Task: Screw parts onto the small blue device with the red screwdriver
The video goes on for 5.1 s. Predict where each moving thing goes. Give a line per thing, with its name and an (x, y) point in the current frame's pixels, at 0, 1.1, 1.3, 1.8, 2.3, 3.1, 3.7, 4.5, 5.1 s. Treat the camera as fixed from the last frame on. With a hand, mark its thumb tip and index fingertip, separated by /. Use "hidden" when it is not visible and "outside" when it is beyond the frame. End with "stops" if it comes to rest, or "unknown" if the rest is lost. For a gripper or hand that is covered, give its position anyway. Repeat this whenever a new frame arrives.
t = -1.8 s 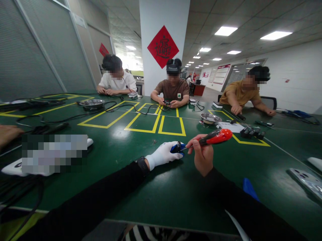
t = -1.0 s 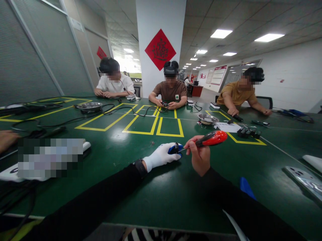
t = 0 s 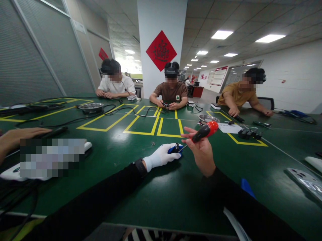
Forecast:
red and black screwdriver: (202, 133) (208, 135) (203, 143) (203, 140) (191, 137) (176, 143) (180, 143) (180, 144) (183, 142)
small blue and black device: (175, 149) (175, 149) (174, 150) (171, 148) (168, 151) stops
left hand: (181, 155)/(181, 154) (180, 156)/(182, 147) (181, 160)/(180, 139) (174, 158)/(177, 138) (150, 134)/(150, 128) (155, 141)/(155, 135) (155, 141)/(156, 136) (156, 141)/(156, 136) (154, 139)/(156, 136)
right hand: (188, 139)/(190, 136) (211, 133)/(205, 133) (206, 134)/(201, 140) (207, 133)/(202, 140) (196, 135)/(191, 134) (177, 143)/(178, 141) (180, 142)/(179, 141) (179, 143)/(179, 142) (183, 140)/(182, 142)

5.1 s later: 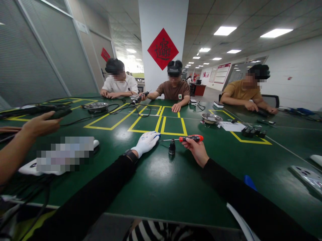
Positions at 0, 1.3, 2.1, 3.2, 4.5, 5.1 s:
red and black screwdriver: (188, 139) (184, 148) (184, 148) (184, 148) hidden hidden
left hand: (158, 137)/(160, 134) (168, 139)/(171, 135) (176, 145)/(173, 153) (173, 143)/(169, 133) (175, 153)/(177, 136) (176, 153)/(177, 137)
right hand: (187, 138)/(185, 140) (186, 144)/(181, 141) (179, 151)/(178, 150) (178, 148)/(179, 148) (176, 150)/(176, 151) (176, 150)/(176, 151)

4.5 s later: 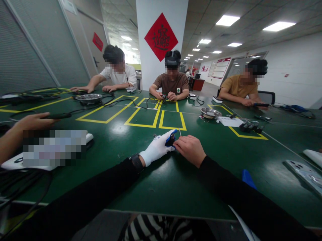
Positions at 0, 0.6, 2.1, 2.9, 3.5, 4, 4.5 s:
red and black screwdriver: hidden hidden (212, 123) (215, 135) (210, 135) (212, 134) (212, 131)
left hand: (174, 147)/(177, 131) (175, 148)/(177, 132) (179, 145)/(180, 138) stops
right hand: (175, 145)/(175, 145) (175, 145)/(176, 146) (197, 130)/(196, 127) (196, 136)/(195, 133) (193, 136)/(192, 134) (195, 135)/(194, 133) (195, 133)/(195, 131)

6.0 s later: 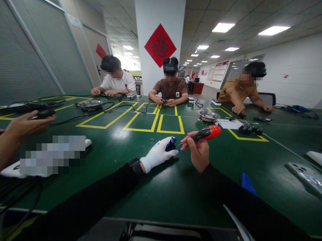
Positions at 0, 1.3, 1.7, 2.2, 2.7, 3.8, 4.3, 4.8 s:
red and black screwdriver: (203, 135) (199, 130) (199, 129) (201, 136) (201, 131) (202, 133) (197, 128) (198, 130)
left hand: (178, 151)/(177, 140) (176, 149)/(174, 145) (176, 149)/(174, 145) (175, 149)/(174, 145) (176, 150)/(174, 144) (177, 150)/(174, 148) stops

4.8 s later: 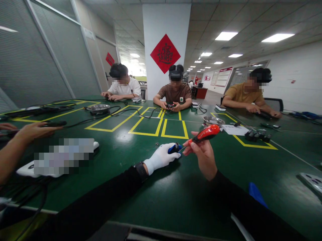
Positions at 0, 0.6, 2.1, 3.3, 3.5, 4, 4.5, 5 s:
red and black screwdriver: (204, 135) (212, 143) (206, 136) (211, 138) (214, 145) (203, 140) (206, 139) (210, 138)
right hand: (191, 142)/(192, 135) (194, 139)/(193, 142) (193, 143)/(192, 138) (196, 142)/(195, 142) (194, 142)/(197, 147) (189, 147)/(188, 143) (192, 146)/(191, 138) (193, 143)/(193, 137)

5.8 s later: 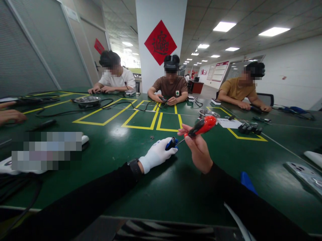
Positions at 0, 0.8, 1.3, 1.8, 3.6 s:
red and black screwdriver: (200, 127) (208, 136) (215, 138) (225, 134) (186, 146)
small blue and black device: (172, 144) (172, 144) (172, 144) (170, 144) (120, 121)
left hand: (177, 149)/(176, 146) (178, 151)/(175, 147) (177, 149)/(176, 144) (175, 153)/(175, 137) (126, 122)/(123, 120)
right hand: (187, 137)/(183, 130) (187, 136)/(186, 141) (194, 134)/(191, 140) (207, 128)/(202, 135) (174, 141)/(176, 143)

